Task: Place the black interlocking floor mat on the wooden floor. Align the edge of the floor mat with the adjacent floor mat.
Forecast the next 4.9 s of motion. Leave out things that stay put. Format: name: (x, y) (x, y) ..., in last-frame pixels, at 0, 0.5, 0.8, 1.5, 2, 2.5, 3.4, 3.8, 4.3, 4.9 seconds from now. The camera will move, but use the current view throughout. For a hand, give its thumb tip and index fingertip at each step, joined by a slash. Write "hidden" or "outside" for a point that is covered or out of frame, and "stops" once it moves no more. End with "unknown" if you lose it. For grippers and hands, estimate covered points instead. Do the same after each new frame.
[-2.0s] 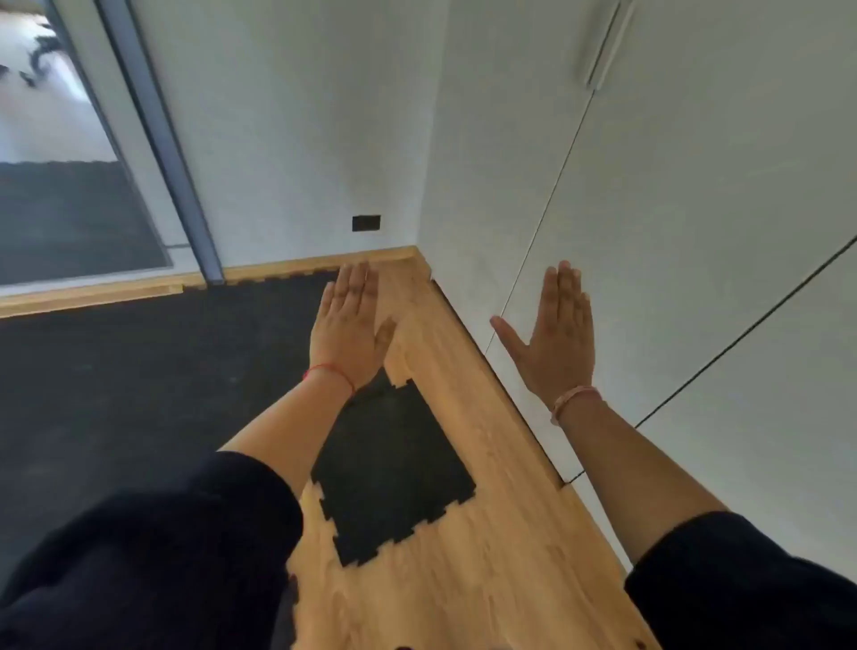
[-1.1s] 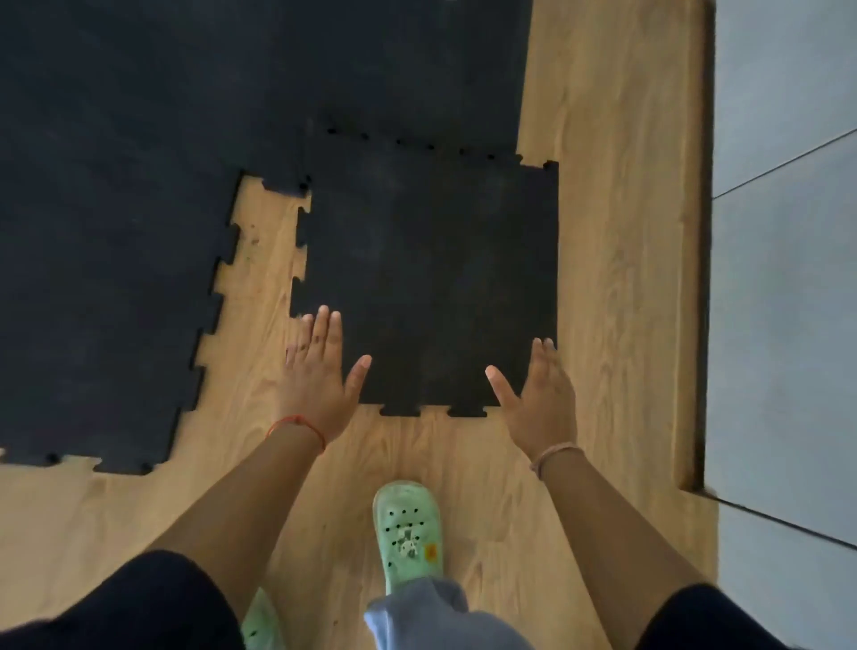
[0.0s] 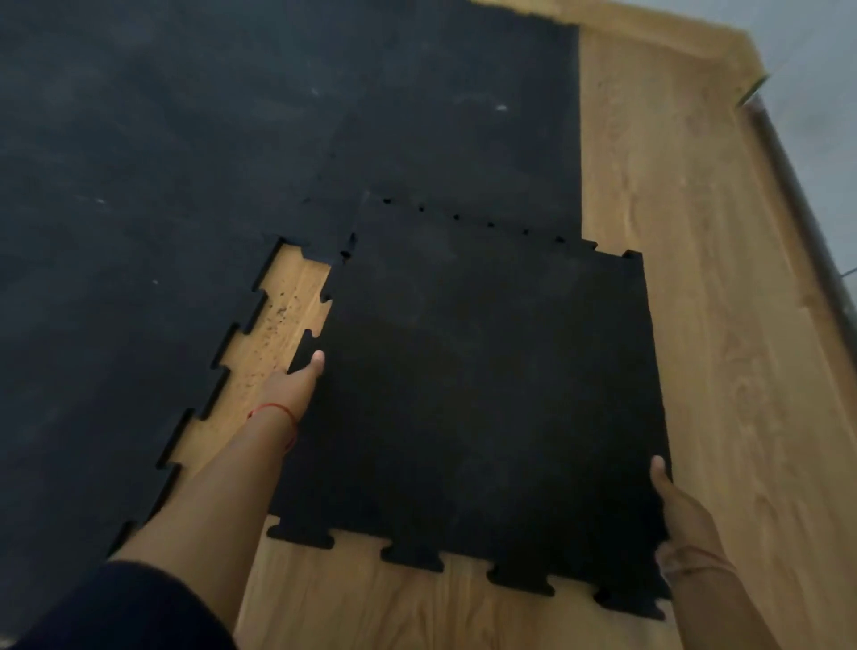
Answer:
black interlocking floor mat tile: (482, 382) (392, 426) (362, 434) (400, 433) (414, 420) (397, 419) (375, 445) (346, 434) stops
left hand: (322, 352)/(283, 369) (183, 392)/(163, 412) (157, 401)/(142, 431) (230, 375)/(194, 369) (296, 310)/(239, 306) (258, 306)/(222, 317) (169, 566)/(63, 641) (117, 599)/outside (127, 615)/outside (118, 599)/(80, 642)
right hand: (646, 454)/(654, 485) (549, 531)/(569, 543) (554, 523)/(554, 553) (562, 417)/(590, 412) (560, 372)/(597, 358) (553, 376)/(589, 359) (338, 308)/(376, 240) (348, 305)/(368, 256) (361, 313)/(380, 262) (340, 301)/(376, 254)

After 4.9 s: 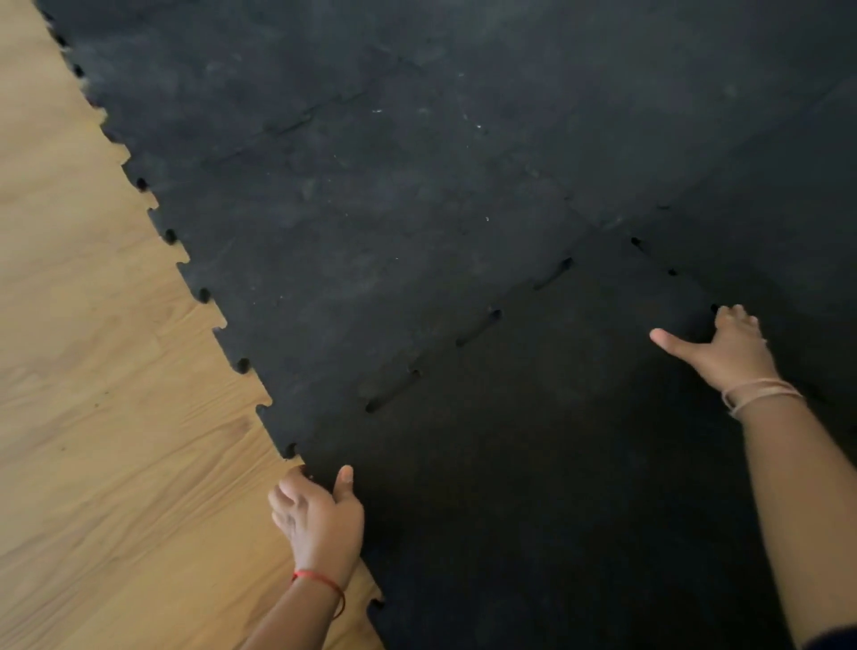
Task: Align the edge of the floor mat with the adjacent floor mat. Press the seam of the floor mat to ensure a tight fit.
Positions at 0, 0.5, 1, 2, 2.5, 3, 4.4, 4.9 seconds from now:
black interlocking floor mat tile: (636, 516) (636, 516) (640, 497) (651, 481) (651, 489) (628, 474) (636, 496) (630, 484)
left hand: (343, 469)/(303, 475) (370, 464)/(299, 456) (360, 474)/(317, 475) (364, 482)/(310, 454) (372, 487)/(327, 438) (383, 516)/(369, 457) (461, 427)/(442, 406) (485, 398)/(456, 373)
right hand: (651, 335)/(721, 307) (692, 322)/(749, 327) (447, 324)/(479, 278) (422, 391)/(462, 338) (385, 499)/(405, 406) (397, 537)/(400, 421) (514, 448)/(508, 329) (513, 450)/(499, 335)

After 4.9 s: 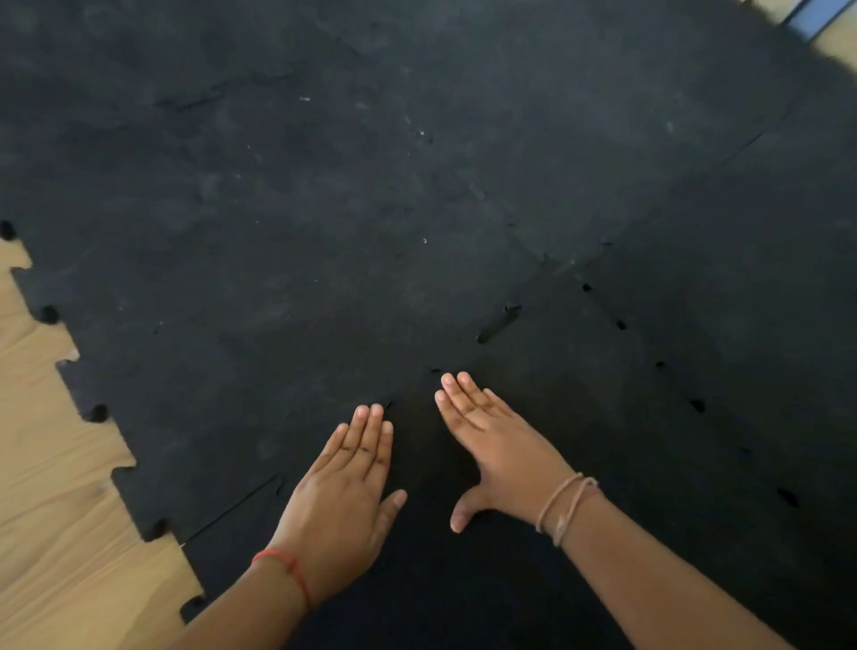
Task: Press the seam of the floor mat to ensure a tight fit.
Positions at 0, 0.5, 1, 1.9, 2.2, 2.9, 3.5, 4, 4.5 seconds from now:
black interlocking floor mat tile: (562, 570) (555, 568) (549, 568) (546, 537) (551, 533) (594, 541) (596, 543) (594, 518) (592, 537)
left hand: (408, 467)/(379, 424) (417, 473)/(399, 397) (491, 405)/(480, 343) (501, 403)/(494, 339) (512, 406)/(495, 339) (540, 404)/(524, 336) (541, 405)/(527, 337) (580, 312)/(587, 267) (581, 320)/(590, 268)
right hand: (438, 518)/(431, 381) (452, 482)/(457, 347) (502, 431)/(528, 301) (496, 373)/(565, 281) (496, 374)/(564, 281) (553, 382)/(621, 312) (549, 354)/(620, 308) (579, 344)/(650, 326) (578, 350)/(651, 324)

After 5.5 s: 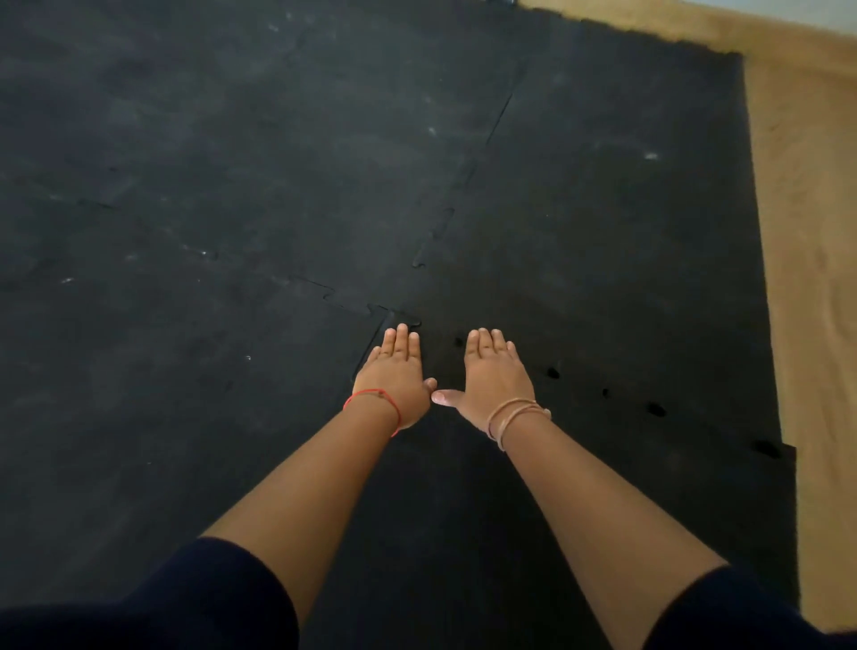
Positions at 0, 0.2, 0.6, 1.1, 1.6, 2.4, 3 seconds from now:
left hand: (430, 373)/(412, 327) (431, 373)/(411, 325) (432, 387)/(415, 336) (454, 403)/(432, 356) (464, 400)/(438, 352) (585, 433)/(568, 376) (615, 440)/(606, 385)
right hand: (431, 387)/(473, 323) (430, 388)/(472, 322) (434, 407)/(474, 333) (473, 425)/(546, 381) (505, 430)/(553, 369) (579, 459)/(645, 396) (619, 483)/(673, 408)

